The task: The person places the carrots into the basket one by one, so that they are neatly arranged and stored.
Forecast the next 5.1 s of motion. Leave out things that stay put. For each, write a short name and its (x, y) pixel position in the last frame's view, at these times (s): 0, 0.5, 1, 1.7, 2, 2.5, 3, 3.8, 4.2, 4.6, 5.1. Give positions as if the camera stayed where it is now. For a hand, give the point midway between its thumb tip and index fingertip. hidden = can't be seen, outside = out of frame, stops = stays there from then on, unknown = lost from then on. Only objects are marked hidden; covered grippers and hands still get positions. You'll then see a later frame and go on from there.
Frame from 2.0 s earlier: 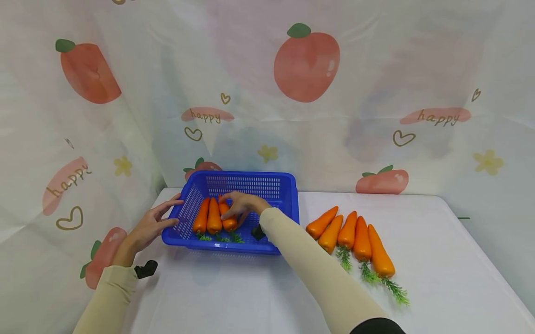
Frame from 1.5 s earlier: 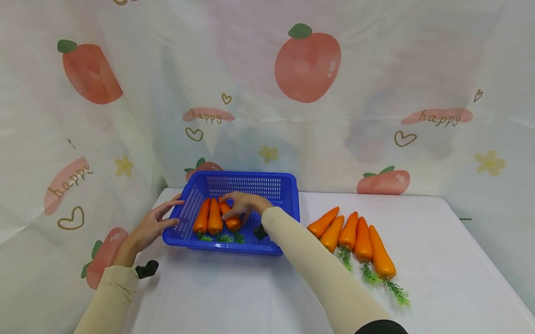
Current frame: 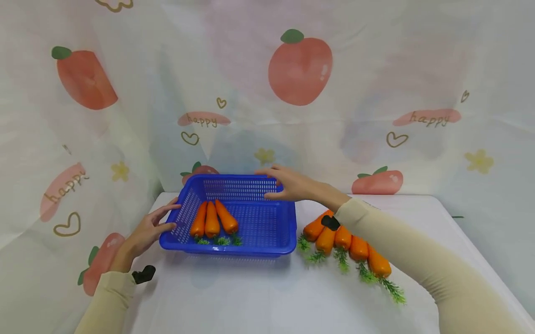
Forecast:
orange carrot with green leaves: (377, 260) (377, 260) (377, 260) (377, 260) (377, 260) (377, 255) (377, 254) (378, 256) (380, 252) (382, 234) (387, 204)
right hand: (269, 186) (310, 188) (345, 196) (372, 225) (376, 236) (377, 242) (377, 241) (376, 241) (378, 240) (380, 221) (388, 193)

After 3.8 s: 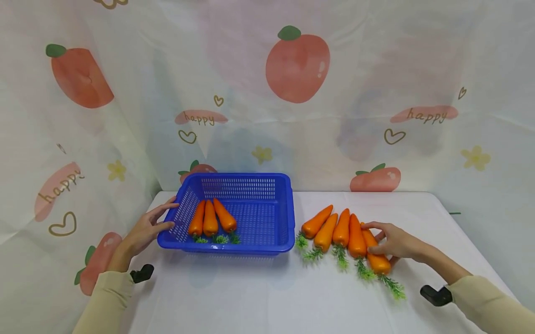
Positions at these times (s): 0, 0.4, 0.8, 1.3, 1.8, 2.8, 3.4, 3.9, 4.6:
orange carrot with green leaves: (375, 252) (378, 249) (379, 231) (384, 201) (382, 195) (322, 177) (282, 177) (256, 184) (237, 202)
right hand: (374, 238) (375, 236) (377, 218) (386, 190) (385, 184) (325, 169) (286, 169) (258, 176) (239, 194)

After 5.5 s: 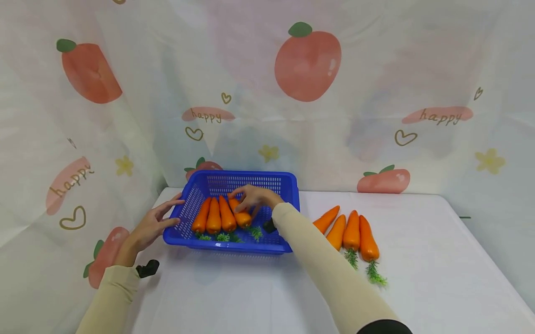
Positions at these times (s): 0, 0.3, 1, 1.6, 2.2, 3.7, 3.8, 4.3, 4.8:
right hand: (241, 204) (241, 206) (240, 206) (241, 203) (243, 186) (363, 199) (366, 202) (370, 210) (371, 217)

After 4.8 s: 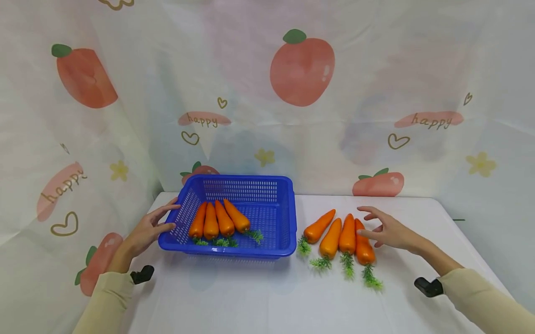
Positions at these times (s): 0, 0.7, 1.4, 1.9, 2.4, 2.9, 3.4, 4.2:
orange carrot with green leaves: (364, 244) (364, 245) (363, 245) (363, 245) (368, 237) (371, 208) (367, 199) (323, 182)
right hand: (366, 220) (365, 232) (365, 232) (365, 232) (367, 226) (370, 198) (369, 190) (324, 174)

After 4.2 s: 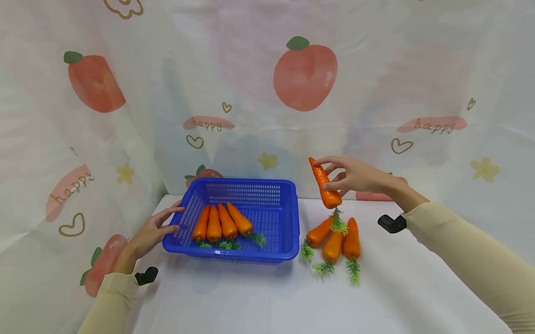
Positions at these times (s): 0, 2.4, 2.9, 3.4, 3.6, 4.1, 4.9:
orange carrot with green leaves: (326, 186) hidden hidden (251, 218) stops

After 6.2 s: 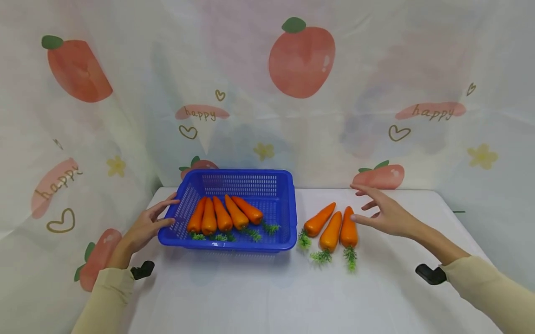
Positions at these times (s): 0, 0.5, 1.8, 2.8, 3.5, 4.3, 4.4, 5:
orange carrot with green leaves: (349, 228) (349, 228) (350, 230) (357, 223) (373, 196) (337, 186) (325, 184) (263, 180)
right hand: (360, 202) (355, 208) (352, 221) (358, 213) (374, 189) (340, 178) (330, 176) (266, 173)

